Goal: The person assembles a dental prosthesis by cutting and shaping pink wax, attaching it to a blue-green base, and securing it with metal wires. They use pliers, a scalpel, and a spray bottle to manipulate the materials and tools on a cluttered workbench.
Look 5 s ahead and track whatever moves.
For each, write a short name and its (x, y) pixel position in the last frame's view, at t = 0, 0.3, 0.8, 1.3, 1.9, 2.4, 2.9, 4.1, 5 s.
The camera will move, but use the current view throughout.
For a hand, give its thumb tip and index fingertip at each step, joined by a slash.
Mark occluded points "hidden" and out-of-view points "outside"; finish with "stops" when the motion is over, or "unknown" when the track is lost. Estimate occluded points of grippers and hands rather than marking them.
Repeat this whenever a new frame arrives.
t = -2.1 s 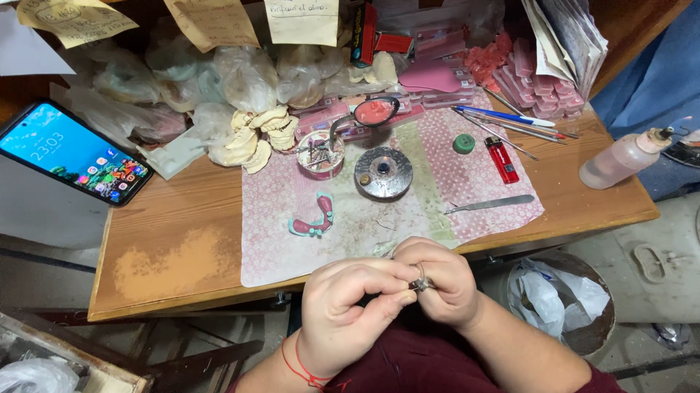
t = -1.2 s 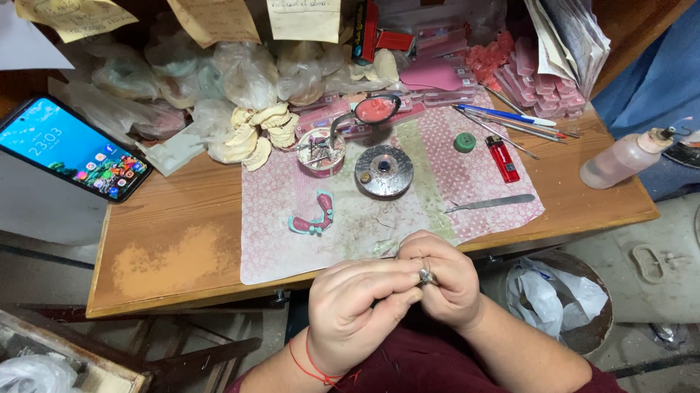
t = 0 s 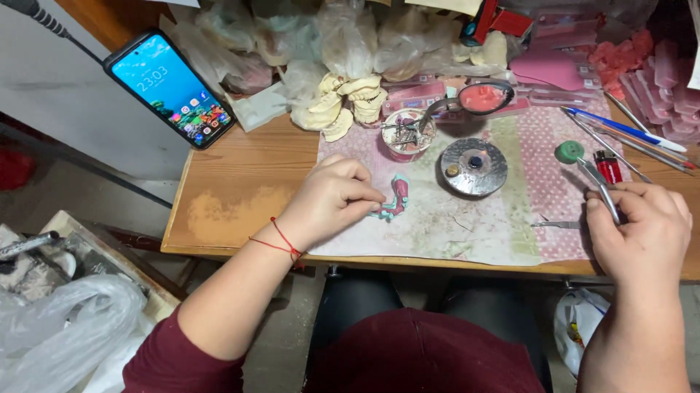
metal cutting pliers: (604, 194) (598, 194) (595, 194) (589, 196) (575, 194) (591, 202) (600, 202) stops
pink and blue-green dental model: (394, 203) (394, 203) (394, 203) (394, 203) (394, 203) (394, 203) (390, 211) (440, 204) (435, 206)
translucent torch bottle: outside outside outside outside outside outside outside (483, 256) (487, 256)
thin metal wire: (386, 205) (385, 205) (385, 207) (386, 207) (336, 183) stops
left hand: (379, 203)/(384, 202) (380, 206)/(384, 203) (378, 208)/(384, 204) (378, 208)/(384, 202) (327, 191)/(329, 185) (394, 239)/(353, 193) (389, 228)/(377, 209) (421, 224)/(414, 192) (415, 224)/(407, 191)
right hand: (595, 201)/(603, 197) (591, 200)/(598, 199) (589, 202)/(594, 198) (582, 202)/(588, 198) (573, 206)/(586, 201) (614, 196)/(615, 199) (692, 223)/(678, 222) (461, 285)/(480, 227) (464, 276)/(488, 227)

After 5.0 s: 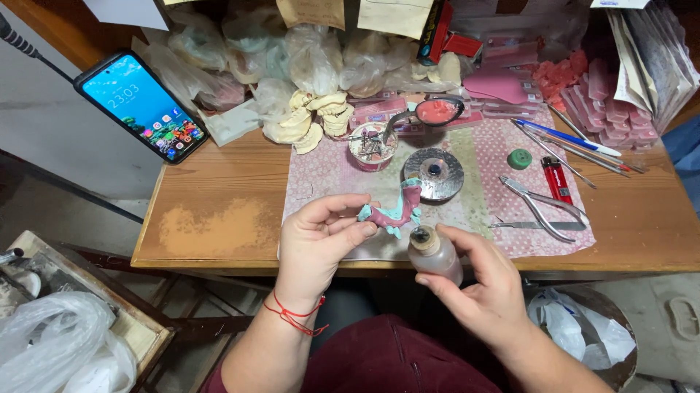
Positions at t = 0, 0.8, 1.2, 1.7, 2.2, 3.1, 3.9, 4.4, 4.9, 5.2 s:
pink and blue-green dental model: (393, 214) (392, 214) (395, 212) (393, 213) (385, 232) (365, 229) stops
translucent torch bottle: (434, 257) (439, 254) (428, 257) (481, 241) (671, 199) hidden hidden hidden hidden hidden
thin metal wire: (304, 199) (304, 199) (304, 199) (304, 199) (304, 199) (304, 199) hidden hidden (332, 262) (344, 252)
left hand: (373, 231)/(365, 201) (374, 231)/(365, 200) (375, 228)/(368, 198) (369, 228)/(361, 202) (355, 240)/(355, 220) (295, 210)/(294, 201) (292, 202)/(292, 206) (317, 247)/(322, 231) (328, 266)/(327, 263) (337, 256)/(341, 252)
right hand: (422, 279)/(440, 232) (426, 274)/(448, 231) (416, 281)/(435, 234) (466, 263)/(491, 220) (649, 209)/(694, 189) (599, 221)/(603, 213) (515, 234)/(531, 228) (512, 232)/(524, 227) (508, 228)/(508, 225) (447, 245)/(441, 237)

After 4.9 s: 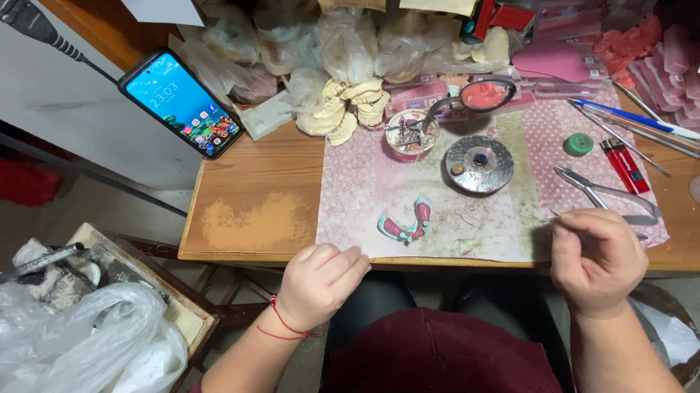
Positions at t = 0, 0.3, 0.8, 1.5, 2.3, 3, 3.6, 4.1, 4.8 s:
pink and blue-green dental model: (406, 227) (406, 227) (406, 227) (406, 227) (414, 227) (412, 227) (419, 222) stops
thin metal wire: (371, 260) (384, 251) (416, 244) (408, 217) (408, 220) (413, 221) hidden hidden hidden
left hand: (367, 263)/(366, 260) (377, 255)/(381, 250) (395, 238)/(406, 245) (387, 222)/(391, 218) (414, 240)/(408, 223) (410, 236)/(408, 228) (412, 232)/(409, 230) stops
right hand: (565, 222)/(566, 219) (496, 243)/(489, 233) (424, 238)/(426, 242) (427, 218)/(425, 217) (422, 219)/(422, 222) (431, 216)/(427, 214) (436, 234)/(434, 225) (432, 230)/(434, 228) (431, 230)/(436, 226)

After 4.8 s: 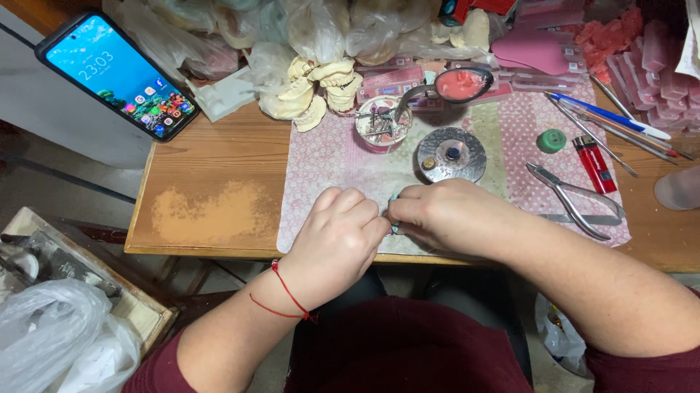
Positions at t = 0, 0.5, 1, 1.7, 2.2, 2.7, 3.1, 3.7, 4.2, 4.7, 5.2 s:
left hand: (380, 229)/(373, 234) (381, 231)/(376, 233) (372, 229)/(370, 230) (371, 224)/(367, 233) (372, 227)/(367, 235) (372, 227)/(369, 233) (373, 228)/(370, 232) (361, 240)/(362, 188) (363, 237)/(362, 206) (398, 154)/(387, 88) (408, 144)/(383, 102)
right hand: (401, 228)/(405, 225) (401, 231)/(402, 224) (401, 233)/(398, 225) (402, 224)/(401, 227) (403, 226)/(401, 227) (404, 227)/(400, 225) (402, 227)/(401, 225) (410, 242)/(411, 196) (407, 233)/(404, 189) (458, 198)/(475, 202) (464, 191)/(473, 198)

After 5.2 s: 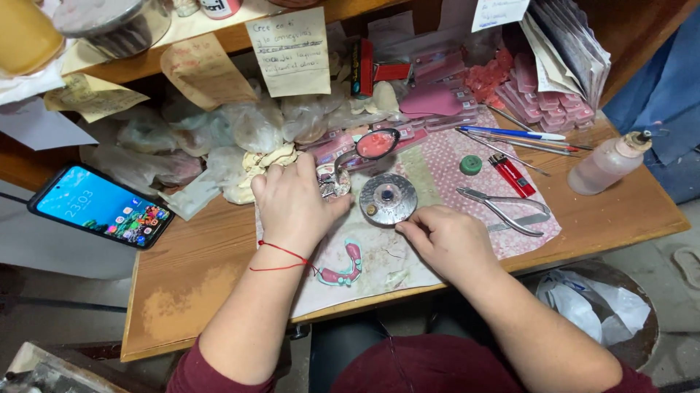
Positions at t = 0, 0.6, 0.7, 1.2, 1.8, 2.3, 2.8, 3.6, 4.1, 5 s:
pink and blue-green dental model: (341, 271) (341, 271) (341, 271) (341, 271) (341, 271) (345, 266) (343, 263) (348, 257) stops
small cup of metal burs: (331, 182) (322, 192) (321, 192) (316, 196) stops
ladle of pink wax: (376, 144) (371, 164) stops
round metal alcohol burner: (387, 200) (375, 190) stops
slim metal wax carver: (504, 152) (504, 152) (504, 152) (504, 152) (504, 152) (482, 173) (454, 199) (444, 200) stops
left hand: (344, 200)/(312, 172) (327, 214)/(310, 174) (327, 214)/(310, 174) (328, 239)/(293, 192) (355, 303)/(336, 235) (356, 285)/(341, 228) (352, 286)/(342, 230) (349, 277)/(347, 225) stops
right hand: (402, 225)/(413, 229) (394, 209)/(399, 215) (395, 207)/(400, 213) (431, 233)/(429, 229) (512, 197)/(499, 188) (520, 160)/(522, 154) (411, 201)/(413, 190) (427, 193)/(406, 182) stops

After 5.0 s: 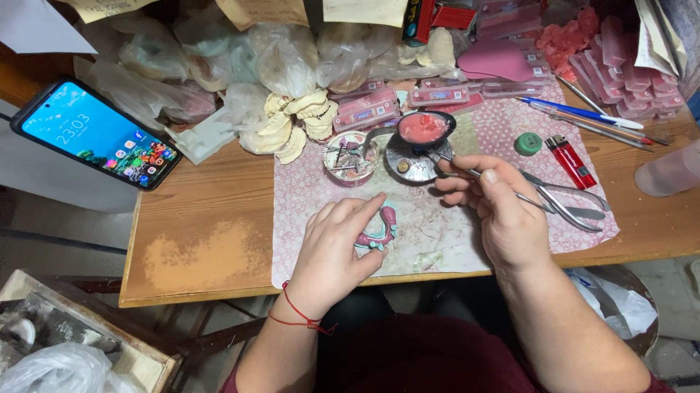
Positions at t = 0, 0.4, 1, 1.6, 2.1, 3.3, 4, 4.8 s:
slim metal wax carver: (495, 183) (496, 184) (495, 184) (495, 185) (495, 185) (455, 253) (499, 214) (479, 266)
right hand: (485, 174)/(457, 161) (486, 174)/(458, 161) (485, 175)/(458, 161) (483, 175)/(458, 160) (483, 175)/(457, 160) (437, 243)/(422, 245) (474, 201)/(451, 195) (453, 247)/(435, 236)

